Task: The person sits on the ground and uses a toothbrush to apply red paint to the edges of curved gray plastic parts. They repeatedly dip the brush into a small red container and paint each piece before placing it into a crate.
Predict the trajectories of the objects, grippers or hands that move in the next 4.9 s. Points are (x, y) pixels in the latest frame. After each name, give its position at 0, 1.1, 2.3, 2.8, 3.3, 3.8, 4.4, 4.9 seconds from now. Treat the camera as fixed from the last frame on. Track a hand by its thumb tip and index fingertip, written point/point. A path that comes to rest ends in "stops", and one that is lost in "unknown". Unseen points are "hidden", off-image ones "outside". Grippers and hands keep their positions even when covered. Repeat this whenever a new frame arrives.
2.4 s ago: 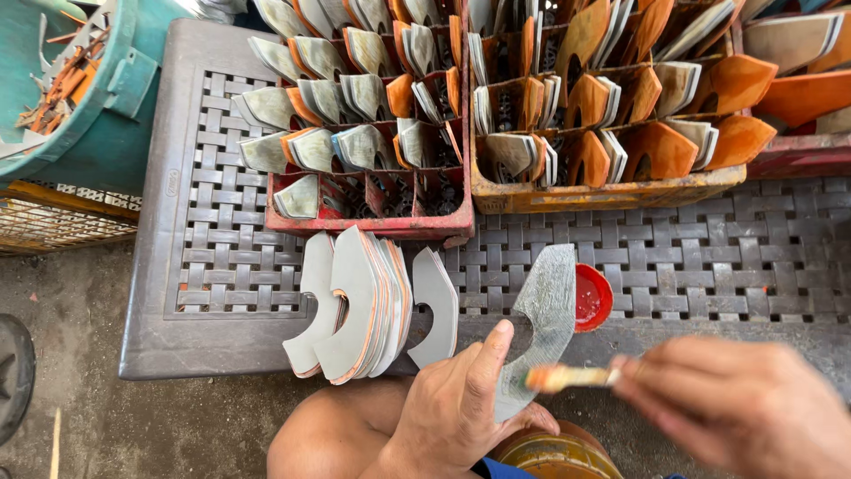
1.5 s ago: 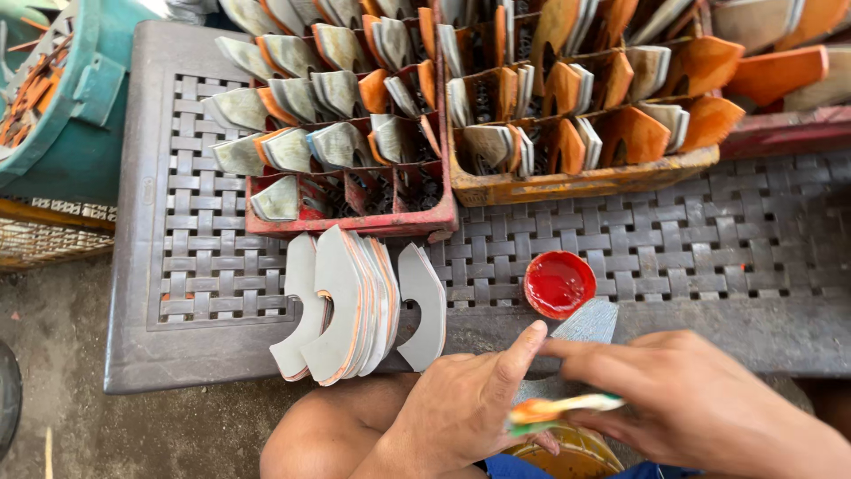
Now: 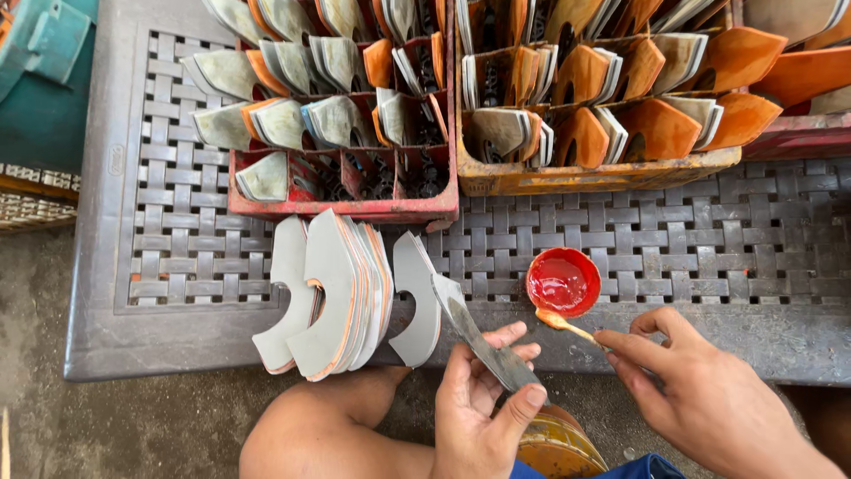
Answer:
green and white toothbrush with orange-stained head: (598, 342) (622, 357) (626, 354) (668, 287) (674, 272) (615, 320) (589, 341) (684, 245)
dark gray curved pieces: (476, 338) (543, 387) (546, 314) (558, 333) (556, 327) (540, 310) stops
left hand: (537, 391)/(504, 341) (577, 464)/(580, 414) (491, 364)/(522, 315) (494, 366)/(523, 325) (489, 367)/(518, 321) (486, 361)/(504, 311) (491, 360)/(488, 284) (505, 369)/(498, 278)
right hand: (614, 371)/(595, 338) (629, 366)/(619, 337) (657, 378)/(642, 340) (679, 326)/(668, 296) (687, 305)/(692, 277) (625, 352)/(622, 320) (615, 361)/(607, 333) (676, 291)/(716, 256)

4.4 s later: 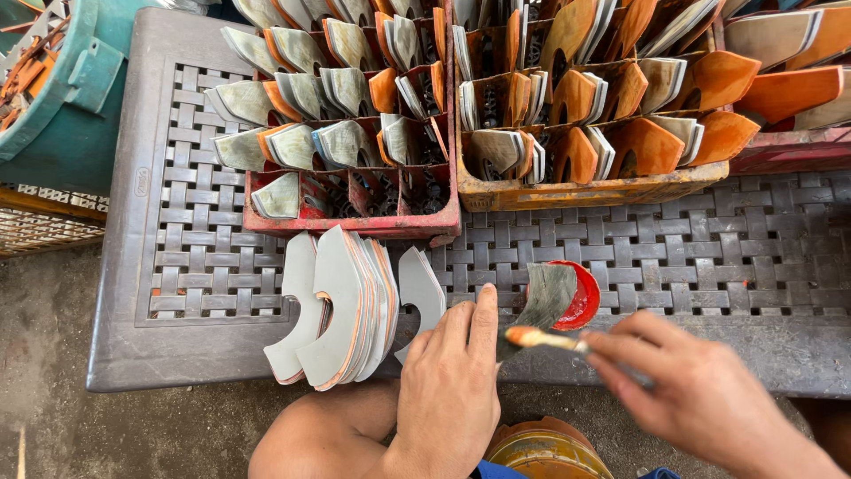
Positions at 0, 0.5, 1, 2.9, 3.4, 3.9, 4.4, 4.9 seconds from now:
green and white toothbrush with orange-stained head: (582, 346) (672, 254) (657, 423) (174, 176) (167, 192) (204, 206) (592, 243) hidden
dark gray curved pieces: (539, 313) (540, 317) (518, 324) hidden hidden hidden (249, 191) (249, 191)
small bunch of light gray curved pieces: (424, 293) (424, 293) (424, 293) (424, 293) (424, 293) (424, 293) (424, 293) (438, 278)
left hand: (486, 363)/(483, 289) (500, 372)/(492, 283) (492, 346)/(549, 337) unknown
right hand: (607, 365)/(600, 338) (666, 298)/(704, 264) (640, 419)/(620, 351) (213, 227)/(215, 180) (218, 237)/(175, 160) (244, 246)/(198, 164) (564, 282)/(568, 224) unknown

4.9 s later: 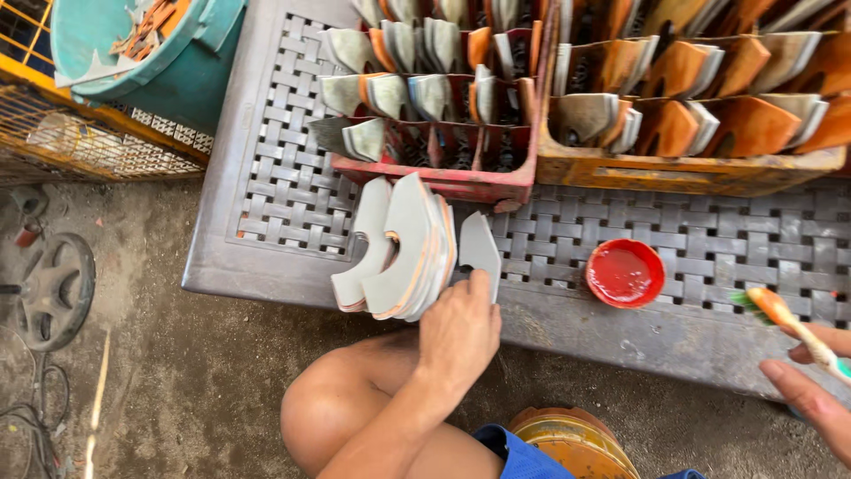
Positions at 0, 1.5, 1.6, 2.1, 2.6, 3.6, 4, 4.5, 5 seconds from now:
green and white toothbrush with orange-stained head: hidden (821, 295) (833, 271) (689, 332) (684, 300) (655, 285) (629, 333) (605, 347) (640, 301)
small bunch of light gray curved pieces: (481, 255) (607, 339) (606, 340) (655, 375) (548, 332) (510, 323) (514, 318) (549, 325) (551, 327)
pinkish-brown curved piece: hidden (704, 328) (744, 310) (731, 284) stops
left hand: (493, 308)/(480, 294) (615, 367)/(593, 351) (607, 367)/(599, 357) (678, 411)/(649, 388) (556, 374)/(559, 387) (504, 368)/(502, 352) (506, 361)/(508, 347) (537, 360)/(541, 352) (543, 361)/(546, 353)

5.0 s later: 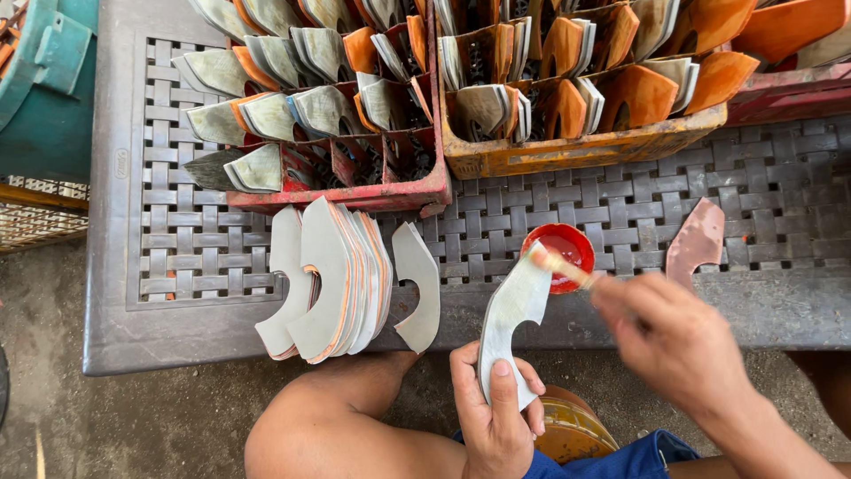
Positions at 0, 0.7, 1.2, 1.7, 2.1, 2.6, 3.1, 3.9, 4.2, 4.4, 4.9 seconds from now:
green and white toothbrush with orange-stained head: (596, 285) (628, 264) (607, 315) (557, 367) (588, 335) (581, 316) (560, 341) (597, 311) (595, 316) (559, 391) (598, 287)
small bunch of light gray curved pieces: (508, 319) (514, 317) (510, 322) (517, 323) (518, 325) (509, 325) (518, 316) (509, 323) (509, 326) (513, 326) (424, 303)
left hand: (500, 364)/(503, 352) (502, 367)/(507, 351) (495, 363)/(504, 351) (497, 393)/(514, 350) (482, 398)/(514, 351) (481, 395)/(508, 352) (480, 376)/(509, 351) (468, 377)/(503, 349) (461, 389)/(504, 353) (453, 399)/(504, 352) (395, 383)/(413, 332)
right hand: (596, 327)/(589, 302) (634, 305)/(637, 277) (638, 347)/(620, 314) (600, 391)/(569, 358) (605, 363)/(587, 334) (595, 354)/(585, 326) (579, 344)/(589, 314) (611, 333)/(616, 312) (611, 344)/(614, 315) (583, 411)/(568, 385) (614, 308)/(625, 285)

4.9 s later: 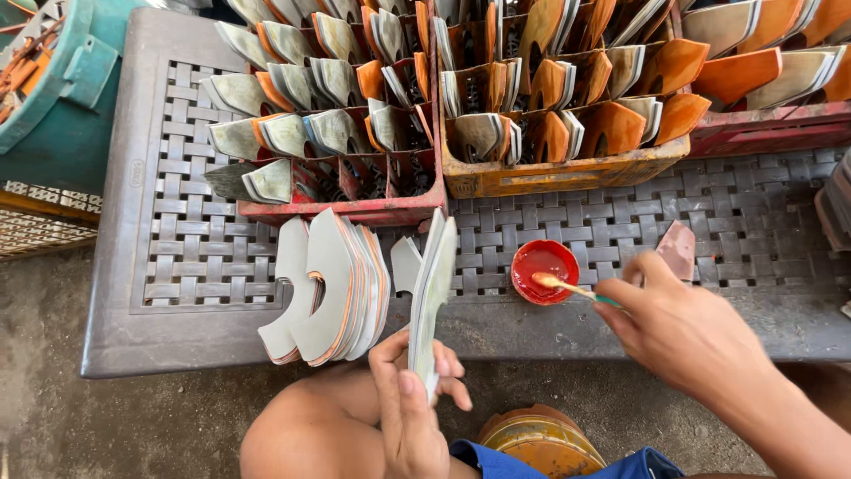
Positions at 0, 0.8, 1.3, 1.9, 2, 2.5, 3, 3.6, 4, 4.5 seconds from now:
green and white toothbrush with orange-stained head: (589, 294) (597, 312) (660, 331) (567, 336) (591, 304) (604, 286) (612, 247) (590, 298) (549, 354) (568, 317)
small bunch of light gray curved pieces: (431, 301) (487, 273) (494, 278) (523, 292) (528, 299) (530, 296) (523, 289) (514, 288) stops
left hand: (405, 370)/(420, 329) (472, 332)/(451, 291) (474, 341)/(455, 301) (490, 358)/(480, 312) (492, 361)/(485, 316) (495, 359)/(488, 315) (492, 358)/(479, 311) (499, 368)/(447, 277) (510, 373)/(455, 281) (512, 376)/(457, 283)
right hand: (604, 313)/(614, 293) (619, 315)/(619, 320) (665, 333)/(660, 331) (589, 343)/(585, 317) (600, 329)/(603, 305) (605, 299)/(615, 276) (617, 282)/(626, 260) (606, 324)/(611, 304) (576, 354)/(575, 332) (580, 345)/(582, 323)

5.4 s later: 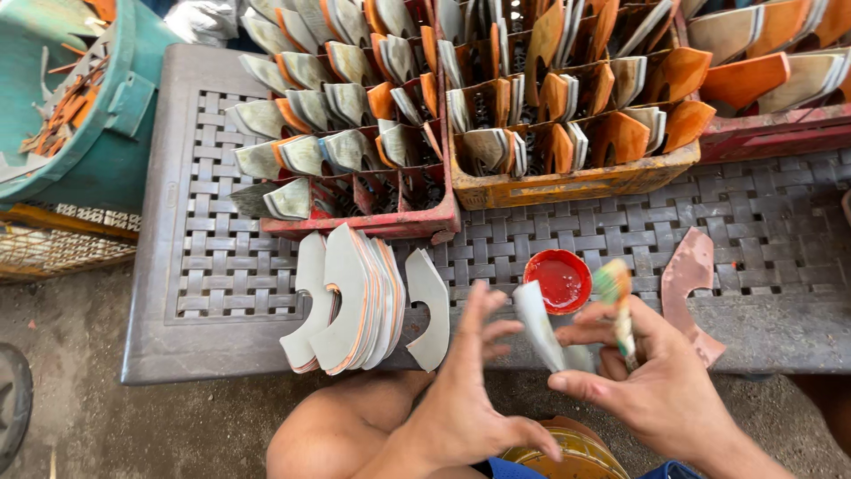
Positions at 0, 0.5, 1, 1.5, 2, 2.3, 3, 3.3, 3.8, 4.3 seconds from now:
green and white toothbrush with orange-stained head: (622, 322) (613, 277) (599, 295) (584, 328) (605, 325) (598, 279) (556, 326) (623, 280) (589, 334) (623, 308)
small bunch of light gray curved pieces: (543, 333) (470, 311) (421, 300) (435, 305) (490, 339) (506, 341) (494, 342) (501, 328) (524, 321) (520, 322)
left hand: (556, 452)/(476, 292) (495, 373)/(485, 317) (455, 358)/(445, 310) (451, 339)/(455, 305) (480, 368)/(514, 341) (496, 404)/(533, 370) (496, 402)/(523, 358) (507, 383)/(512, 340) (466, 365)/(487, 321) (470, 362)/(482, 322)
right hand: (564, 383)/(575, 332) (611, 313)/(631, 283) (605, 308)/(613, 295) (603, 333)/(597, 331) (617, 346)/(605, 302) (600, 308)/(595, 285) (570, 332)/(569, 300) (631, 305)/(630, 270) (612, 355)/(597, 329) (632, 330)/(622, 305)

